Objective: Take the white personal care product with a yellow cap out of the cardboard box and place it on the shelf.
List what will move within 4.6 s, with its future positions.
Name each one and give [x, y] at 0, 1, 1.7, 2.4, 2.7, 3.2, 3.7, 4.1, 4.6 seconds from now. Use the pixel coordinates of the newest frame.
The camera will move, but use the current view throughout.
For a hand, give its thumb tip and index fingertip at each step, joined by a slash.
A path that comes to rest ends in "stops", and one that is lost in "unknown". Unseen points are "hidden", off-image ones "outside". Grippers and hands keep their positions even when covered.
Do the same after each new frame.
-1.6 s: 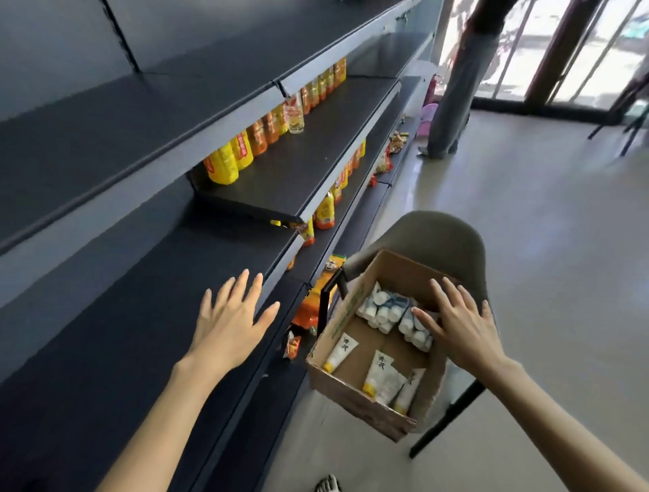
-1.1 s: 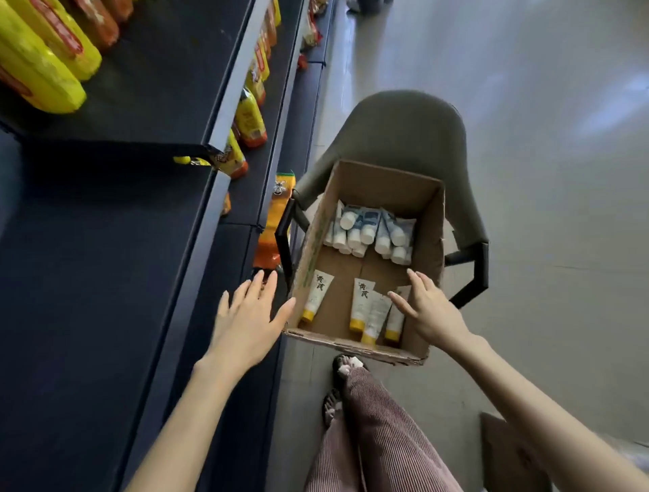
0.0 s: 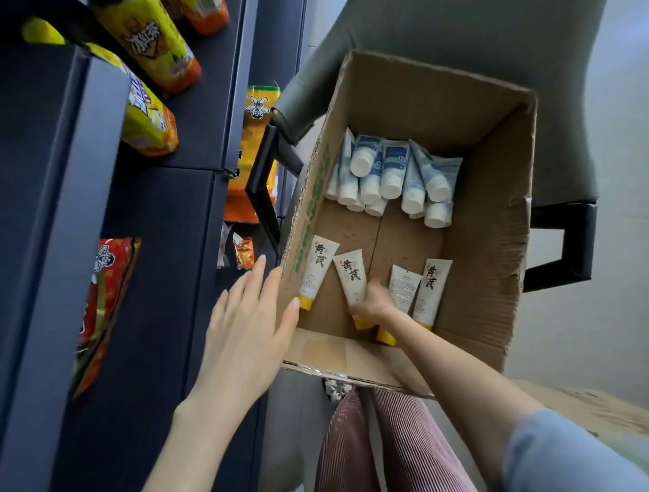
white tube with yellow cap: [354, 287] [309, 252] [233, 257] [201, 251] [224, 257] [236, 328] outside hidden hidden
white tube with yellow cap: [316, 272] [316, 272] [316, 272] [317, 265] [319, 269] [390, 288] [405, 349] hidden hidden
left hand: [294, 294]/[277, 255] [324, 252]/[316, 238] [245, 250]/[237, 236] [213, 242]/[206, 236] [223, 249]/[228, 236] [231, 318]/[245, 291] outside/[79, 486] unknown
right hand: [348, 310]/[366, 286] [318, 299]/[323, 259] [325, 265]/[343, 250] [305, 273]/[322, 266] [311, 276]/[328, 268] [388, 292]/[385, 281] [428, 357]/[380, 291] unknown

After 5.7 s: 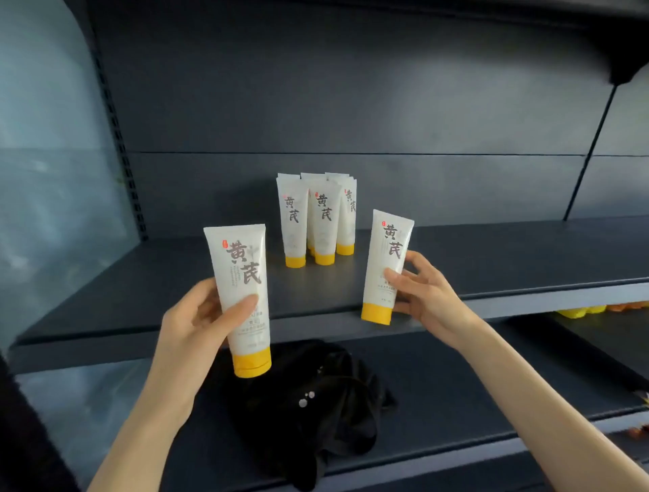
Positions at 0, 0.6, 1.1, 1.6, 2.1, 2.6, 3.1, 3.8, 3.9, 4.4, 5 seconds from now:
white tube with yellow cap: [242, 299] [235, 281] [236, 288] [251, 263] [294, 251] [305, 266] [290, 242] [290, 238] [293, 237] [288, 229] [288, 229]
white tube with yellow cap: [385, 267] [370, 220] [359, 223] stops
left hand: [253, 305]/[250, 276] [268, 265]/[261, 242] [281, 269]/[272, 245] [292, 254]/[280, 230] [340, 250]/[326, 223] [329, 254]/[309, 203] [245, 285]/[216, 243] [228, 304]/[196, 256] [229, 303]/[199, 255] [288, 309]/[268, 255] [467, 354]/[428, 287]
right hand: [387, 274]/[381, 257] [367, 230]/[368, 213] [353, 231]/[361, 219] [381, 208]/[389, 202] [333, 276]/[321, 250] [318, 279]/[312, 248] [290, 255]/[298, 235] [286, 253]/[297, 235] [289, 253]/[300, 238] [370, 269]/[381, 236] [620, 373]/[629, 326]

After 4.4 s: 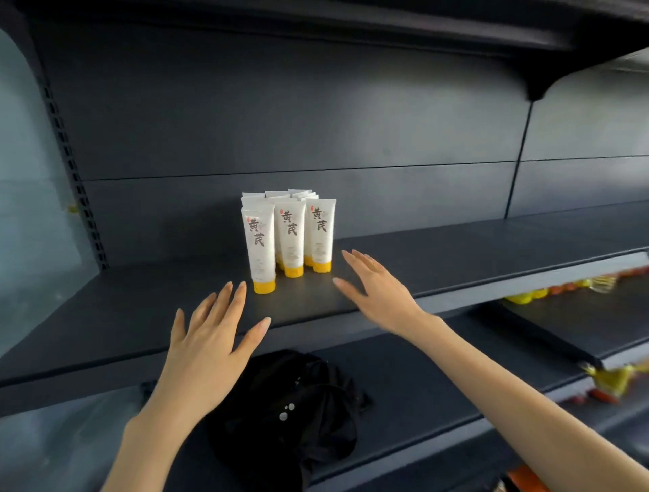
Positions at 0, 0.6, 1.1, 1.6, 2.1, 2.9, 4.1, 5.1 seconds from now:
left hand: [261, 322]/[239, 273] [422, 343]/[387, 289] [556, 397]/[509, 349] [607, 426]/[565, 388] [627, 440]/[611, 415] [625, 481]/[612, 461] outside outside
right hand: [335, 277]/[344, 246] [548, 345]/[553, 305] outside outside outside outside outside outside

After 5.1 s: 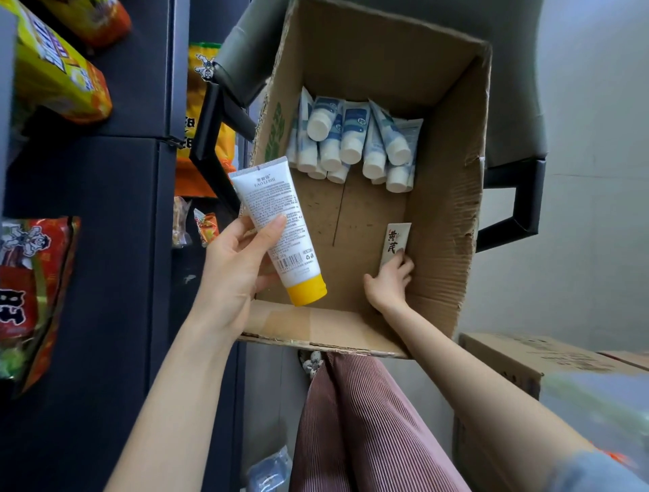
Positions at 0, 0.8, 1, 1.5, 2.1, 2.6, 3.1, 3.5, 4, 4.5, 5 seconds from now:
white tube with yellow cap: [280, 231] [220, 277] [168, 316] hidden hidden hidden hidden hidden hidden hidden hidden
white tube with yellow cap: [392, 254] [359, 247] [343, 233] hidden hidden hidden hidden hidden hidden hidden hidden
left hand: [282, 220]/[283, 206] [230, 270]/[228, 246] [182, 304]/[184, 267] unknown
right hand: [368, 276]/[402, 249] [348, 264]/[361, 248] [330, 257]/[336, 232] unknown

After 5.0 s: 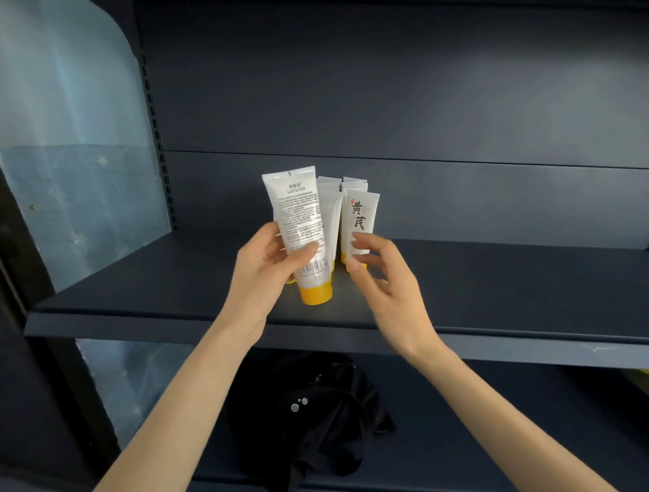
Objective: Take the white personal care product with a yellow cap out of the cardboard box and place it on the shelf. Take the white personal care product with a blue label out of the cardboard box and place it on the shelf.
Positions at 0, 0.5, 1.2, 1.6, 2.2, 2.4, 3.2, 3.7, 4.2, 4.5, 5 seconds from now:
white tube with yellow cap: [302, 235] [355, 241] [375, 239] [358, 241] [358, 241] [358, 241] [358, 241] hidden hidden hidden hidden
left hand: [314, 247]/[308, 223] [363, 250]/[356, 228] [323, 295]/[306, 248] [277, 308]/[261, 262] [284, 335]/[272, 284] [324, 365]/[311, 305] outside/[561, 426] outside outside outside outside
right hand: [348, 260]/[349, 237] [348, 286]/[365, 237] [365, 257]/[365, 240] [355, 262]/[358, 246] [402, 262]/[408, 249] [452, 314]/[467, 281] outside outside outside outside outside

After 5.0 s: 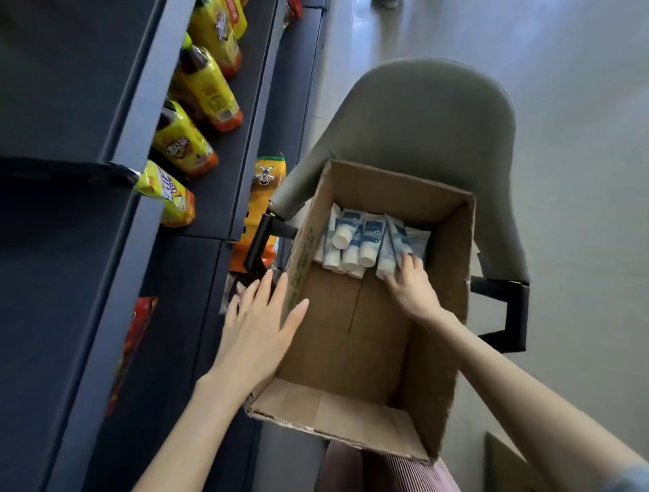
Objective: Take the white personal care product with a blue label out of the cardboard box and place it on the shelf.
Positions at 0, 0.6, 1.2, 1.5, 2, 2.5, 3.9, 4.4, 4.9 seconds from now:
white tube with blue label: [399, 241] [396, 246] [359, 264] [327, 265] [307, 255] [282, 261] [144, 403] hidden hidden
white tube with blue label: [347, 229] [347, 229] [347, 229] [347, 229] [347, 229] [346, 227] [283, 331] hidden hidden
left hand: [302, 301]/[283, 265] [345, 293]/[329, 264] [337, 277]/[327, 256] [340, 270]/[336, 261] [317, 264]/[316, 253] [284, 268]/[287, 257] [123, 463]/[142, 400] unknown
right hand: [383, 268]/[401, 249] [389, 248]/[401, 248] [348, 289]/[362, 276] [320, 307]/[336, 283] [321, 282]/[320, 264] [333, 222]/[350, 221] [267, 389]/[266, 323] unknown

